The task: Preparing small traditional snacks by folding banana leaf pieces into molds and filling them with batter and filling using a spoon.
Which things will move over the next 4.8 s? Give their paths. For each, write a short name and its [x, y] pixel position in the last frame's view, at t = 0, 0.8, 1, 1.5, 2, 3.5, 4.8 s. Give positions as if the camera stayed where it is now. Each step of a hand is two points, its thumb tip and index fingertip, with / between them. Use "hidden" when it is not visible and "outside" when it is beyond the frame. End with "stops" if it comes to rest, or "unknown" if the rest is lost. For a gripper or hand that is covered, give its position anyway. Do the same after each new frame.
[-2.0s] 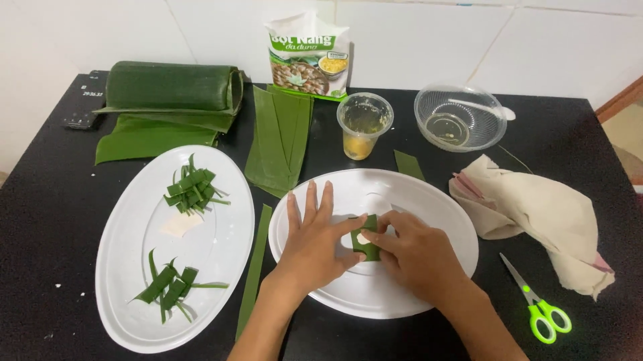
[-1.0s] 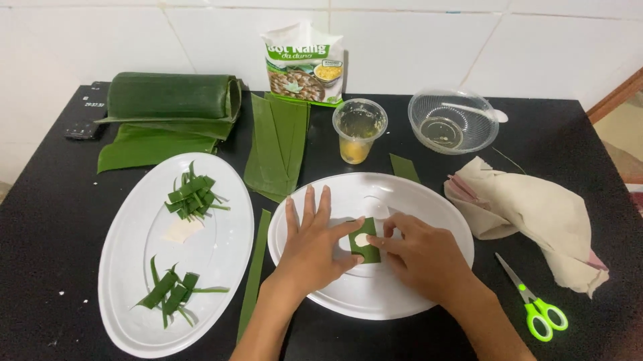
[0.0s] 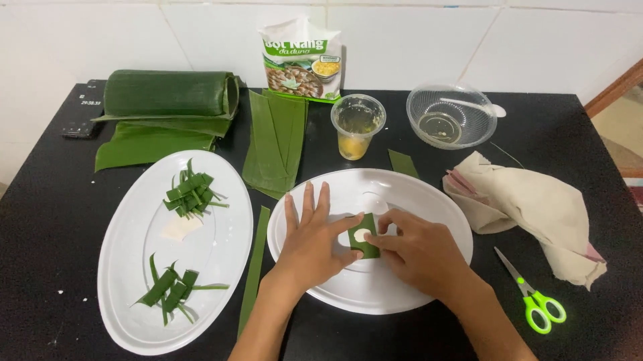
clear plastic cup of yellow filling: [356, 127] [356, 127] [356, 127] [356, 127] [356, 127] [361, 119] [350, 177]
small white plastic spoon: [378, 206] [378, 206] [378, 206] [378, 206] [378, 206] [375, 121] [350, 182]
left hand: [359, 254]/[362, 217] [360, 256]/[359, 220] [359, 256]/[360, 221] [360, 254]/[363, 218] [359, 254]/[362, 217] [381, 140]/[328, 84] [372, 194]/[343, 140]
right hand: [383, 244]/[369, 241] [380, 242]/[370, 236] [377, 245]/[366, 240] [379, 243]/[362, 244] [381, 240]/[365, 235] [389, 125]/[389, 119] [380, 191]/[365, 194]

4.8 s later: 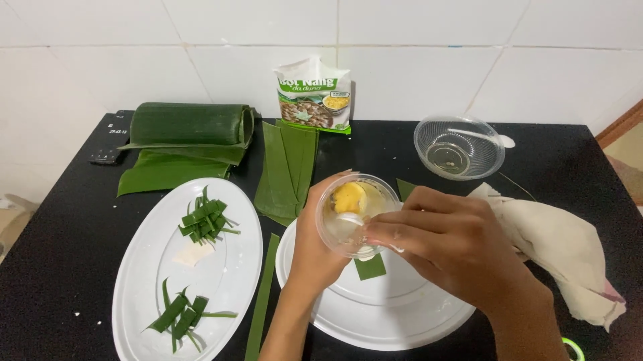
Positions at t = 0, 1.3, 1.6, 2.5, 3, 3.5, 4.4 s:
clear plastic cup of yellow filling: [357, 213] [369, 156] stops
small white plastic spoon: [355, 223] [391, 221] [376, 230] [372, 230] [375, 225] [406, 209] [419, 265]
left hand: [378, 230]/[350, 176] [362, 188]/[337, 139] [344, 260]/[360, 245] [342, 265]/[362, 253] [348, 268]/[366, 254] [352, 254]/[355, 225] [353, 255]/[349, 241]
right hand: [385, 229]/[370, 231] [403, 209]/[394, 208] [381, 219]/[378, 228] [375, 219]/[395, 232] [383, 212]/[394, 225] [408, 202]/[401, 198] [380, 234]/[378, 227]

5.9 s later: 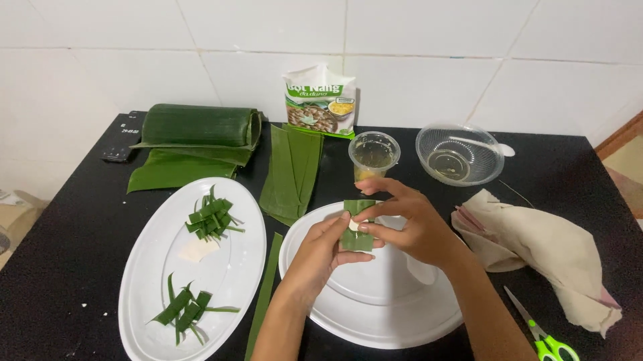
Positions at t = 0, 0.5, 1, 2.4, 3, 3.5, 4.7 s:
left hand: [349, 209]/[374, 217] [345, 213]/[370, 216] [343, 214]/[367, 219] [337, 213]/[359, 221] [352, 212]/[367, 211] [352, 219]/[363, 214] [354, 222]/[358, 224]
right hand: [363, 227]/[356, 225] [366, 229]/[357, 223] [369, 227]/[356, 229] [373, 223]/[364, 213] [371, 230]/[362, 222] [368, 219]/[367, 209] [372, 220]/[370, 212]

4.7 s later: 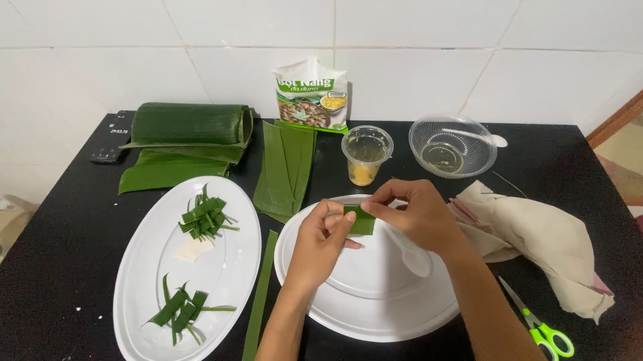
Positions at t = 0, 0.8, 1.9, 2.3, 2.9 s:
small rectangular banana leaf piece: [359, 220] [362, 225] [357, 206] [352, 211] [350, 209]
left hand: [347, 216]/[351, 218] [353, 219]/[356, 222] [358, 220]/[353, 209] stops

